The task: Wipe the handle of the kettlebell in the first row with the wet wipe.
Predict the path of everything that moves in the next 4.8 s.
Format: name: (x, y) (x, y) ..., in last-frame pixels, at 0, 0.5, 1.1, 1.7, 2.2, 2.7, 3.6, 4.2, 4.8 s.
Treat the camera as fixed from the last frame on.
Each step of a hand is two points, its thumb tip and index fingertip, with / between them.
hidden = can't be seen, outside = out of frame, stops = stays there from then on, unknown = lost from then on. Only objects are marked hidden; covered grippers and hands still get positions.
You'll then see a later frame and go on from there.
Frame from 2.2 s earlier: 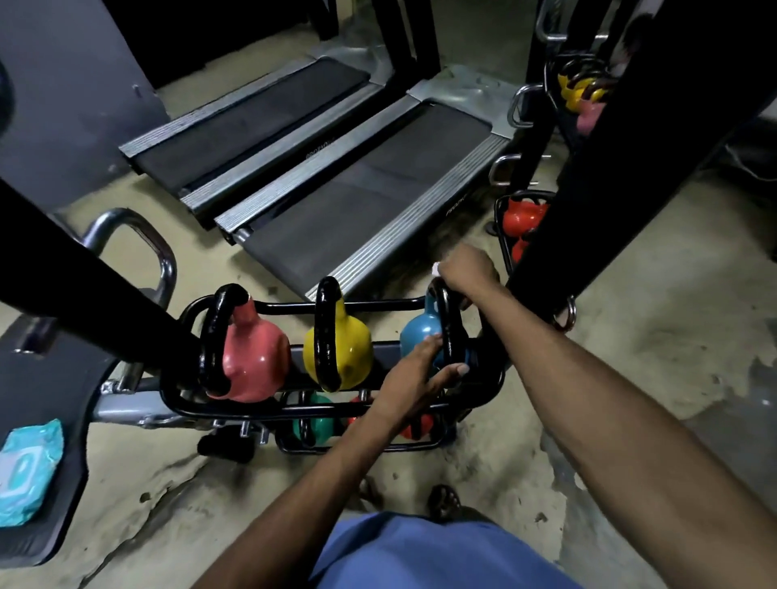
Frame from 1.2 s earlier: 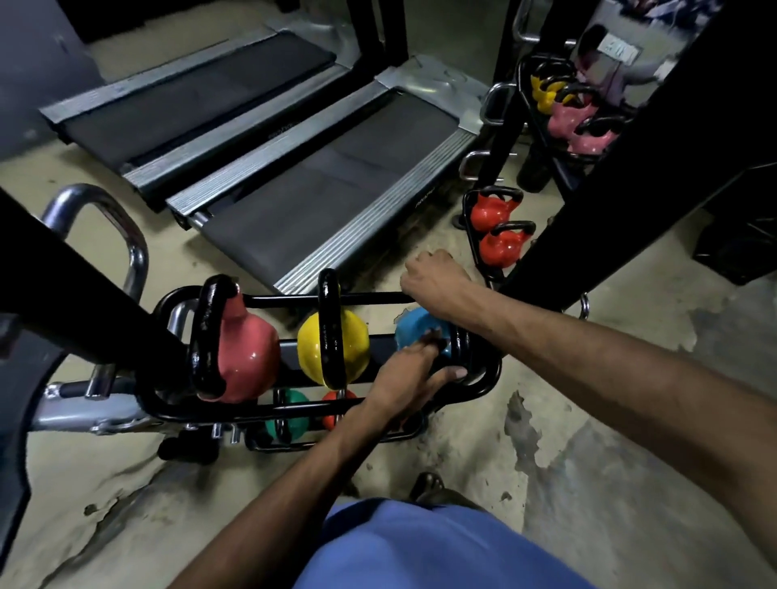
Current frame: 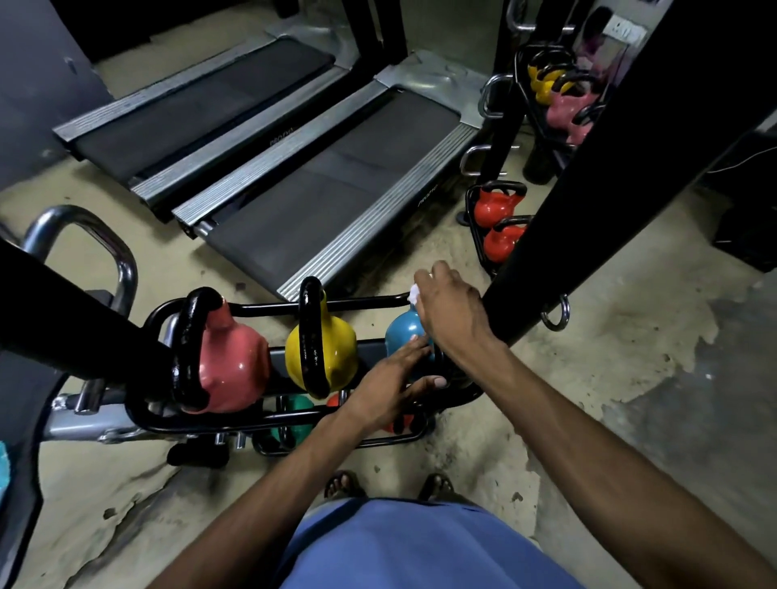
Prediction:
white wet wipe: (414, 295) (423, 300) (436, 313) (431, 302) (416, 272) (425, 335) (428, 336) (419, 340) (426, 337)
left hand: (444, 377)/(434, 340) (441, 375)/(430, 334) (440, 377)/(434, 340) (440, 377)/(437, 341) (438, 378)/(433, 342) (435, 380)/(434, 344) (436, 386)/(428, 353) (431, 387)/(429, 362) (437, 388)/(426, 351)
right hand: (421, 292)/(424, 281) (437, 297)/(423, 295) (442, 324)/(438, 308) (436, 312)/(432, 307) (423, 268)/(430, 267) (450, 318)/(439, 320) (449, 325)/(435, 326) (427, 347)/(421, 337) (451, 322)/(436, 323)

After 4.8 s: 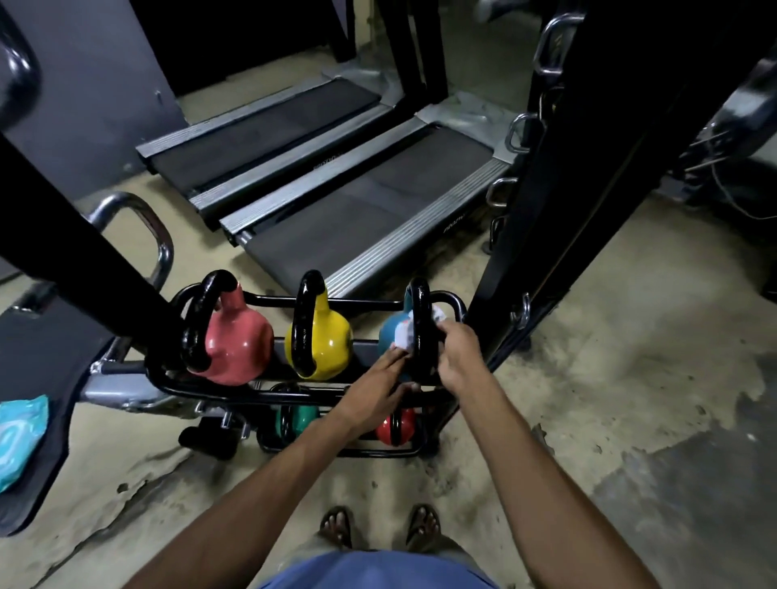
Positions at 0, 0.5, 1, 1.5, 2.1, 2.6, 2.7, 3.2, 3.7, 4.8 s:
white wet wipe: (409, 332) (432, 337) (413, 327) (417, 347) (415, 363) (413, 377) (419, 381) (415, 333) (428, 372) hidden
left hand: (416, 382)/(411, 348) (413, 385)/(413, 346) (410, 386)/(411, 348) (410, 387)/(411, 348) (400, 388)/(406, 352) (408, 387)/(414, 349) stops
right hand: (434, 320)/(419, 319) (438, 345)/(431, 346) (409, 347)/(409, 343) (430, 350)/(419, 343) (406, 364)/(404, 355) (424, 372)/(424, 377) (435, 373)/(431, 378) (433, 333)/(420, 319) (431, 371)/(424, 359) (410, 284)/(416, 281)

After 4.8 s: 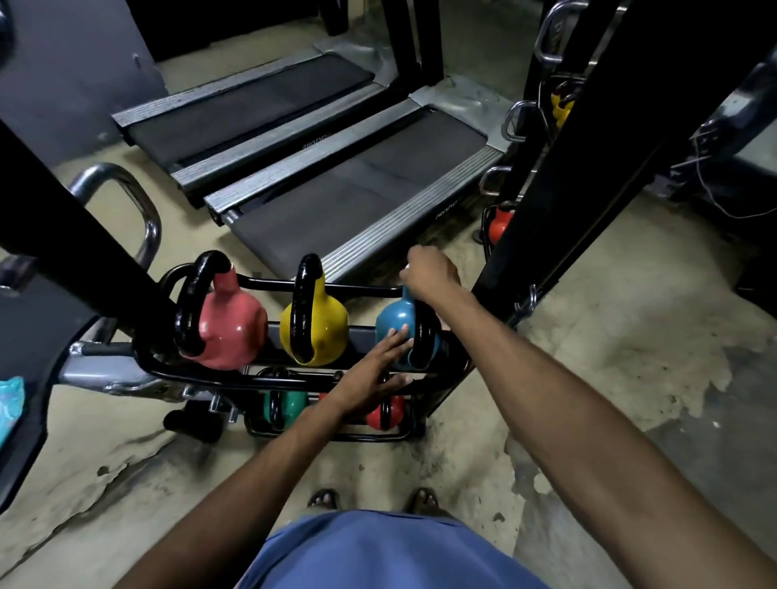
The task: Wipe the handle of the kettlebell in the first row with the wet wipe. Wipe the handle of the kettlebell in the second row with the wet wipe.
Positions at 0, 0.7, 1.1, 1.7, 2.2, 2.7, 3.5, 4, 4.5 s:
white wet wipe: hidden (414, 330) (418, 379) (316, 514) (268, 522) (260, 493) (278, 421) (283, 416) (281, 410)
left hand: (410, 377)/(410, 336) (406, 376)/(410, 336) (402, 383)/(407, 344) (308, 506)/(307, 508) (234, 534)/(249, 515) (248, 493)/(247, 494) (272, 422)/(269, 422) (275, 423)/(275, 420) (278, 418)/(274, 418)
right hand: (411, 272)/(416, 269) (436, 328)/(419, 327) (419, 380)/(422, 370) (329, 497)/(329, 506) (291, 510)/(288, 506) (269, 485)/(268, 479) (283, 416)/(281, 414) stops

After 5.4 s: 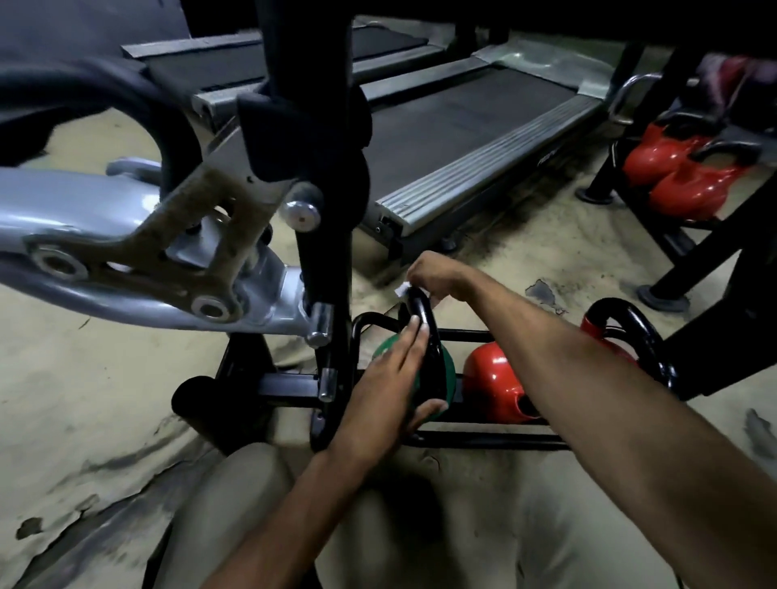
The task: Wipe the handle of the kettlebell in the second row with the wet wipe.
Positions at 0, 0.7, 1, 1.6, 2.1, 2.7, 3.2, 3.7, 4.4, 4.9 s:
white wet wipe: (403, 290) hidden hidden (398, 315) (402, 307) (414, 293) (431, 297) (431, 317) (411, 297) (406, 328)
left hand: (445, 398)/(424, 319) (448, 397)/(423, 317) (444, 398)/(422, 318) (445, 405)/(422, 320) (446, 404)/(423, 321) (446, 402)/(422, 322) (434, 405)/(410, 358) (433, 407)/(413, 361) stops
right hand: (415, 294)/(411, 300) (399, 302)/(397, 302) (398, 287)/(409, 287) (438, 322)/(427, 332) (424, 310)/(416, 313) (416, 293)/(415, 294) (428, 303)/(428, 298) (427, 313)/(427, 315) (407, 302)/(401, 300) (426, 329)/(408, 326)

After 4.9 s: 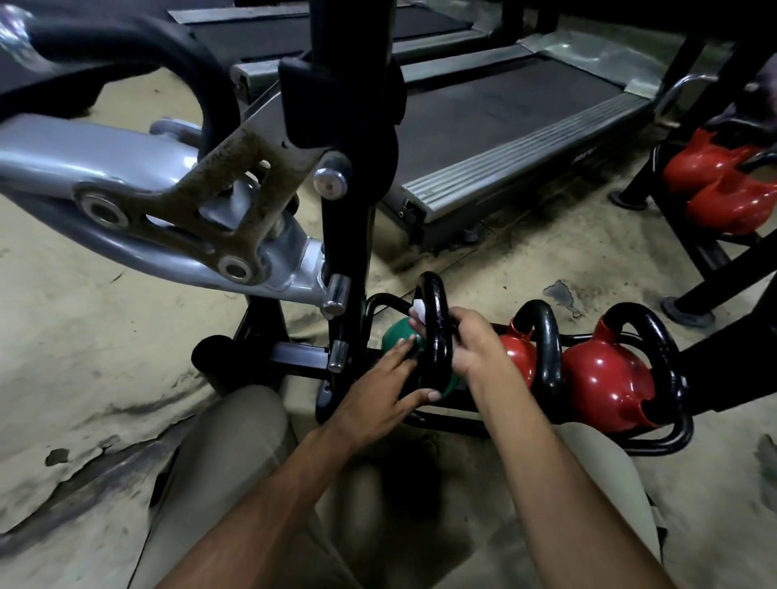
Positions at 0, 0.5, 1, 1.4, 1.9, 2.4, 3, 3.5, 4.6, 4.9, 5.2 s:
white wet wipe: (419, 311) (437, 292) (428, 325) (451, 317) (447, 350) (441, 342) (450, 367) (457, 363) (427, 357) (446, 377) (441, 382)
left hand: (436, 390)/(423, 347) (436, 391)/(420, 345) (436, 390)/(423, 344) (434, 390)/(420, 346) (433, 390)/(424, 346) (431, 392)/(422, 347) (431, 391)/(422, 346) (427, 399)/(422, 346) (425, 397)/(420, 352) (424, 397)/(422, 344) (412, 401)/(414, 350)
right hand: (439, 314)/(421, 309) (429, 292)/(425, 288) (451, 324)/(441, 317) (453, 318)/(453, 315) (448, 351)/(446, 341) (453, 343)/(451, 336) (450, 362)/(449, 359) (455, 360)/(455, 351) (445, 360)/(433, 347) (450, 380)/(451, 373) (419, 383)/(423, 367)

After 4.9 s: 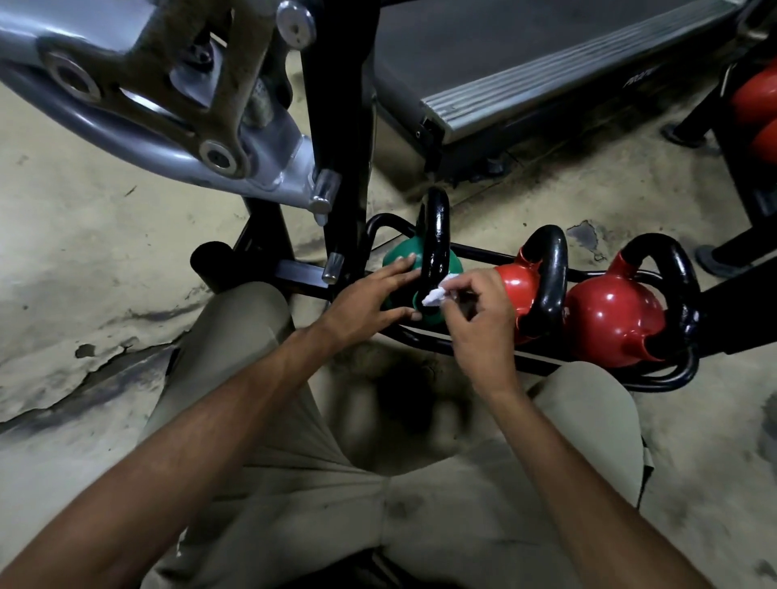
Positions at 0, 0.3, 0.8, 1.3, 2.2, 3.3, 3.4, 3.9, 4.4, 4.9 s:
white wet wipe: (438, 293) (433, 298) (424, 307) (442, 307) (447, 299) (438, 285) (428, 270) (438, 252) (427, 214) hidden
left hand: (417, 315)/(421, 264) (406, 320)/(412, 270) (409, 320)/(418, 265) (413, 322)/(420, 264) (414, 318)/(420, 265) (416, 318)/(419, 264) (414, 318)/(419, 267) (427, 308)/(415, 256) (418, 307)/(446, 254) (429, 303)/(449, 249)
right hand: (443, 297)/(444, 289) (412, 299)/(417, 284) (437, 307)/(431, 307) (451, 308)/(449, 286) (440, 295)/(440, 298) (432, 290)/(443, 286) (423, 282)/(429, 279) (433, 251)/(439, 250) (449, 224)/(432, 218) (414, 195)/(422, 198)

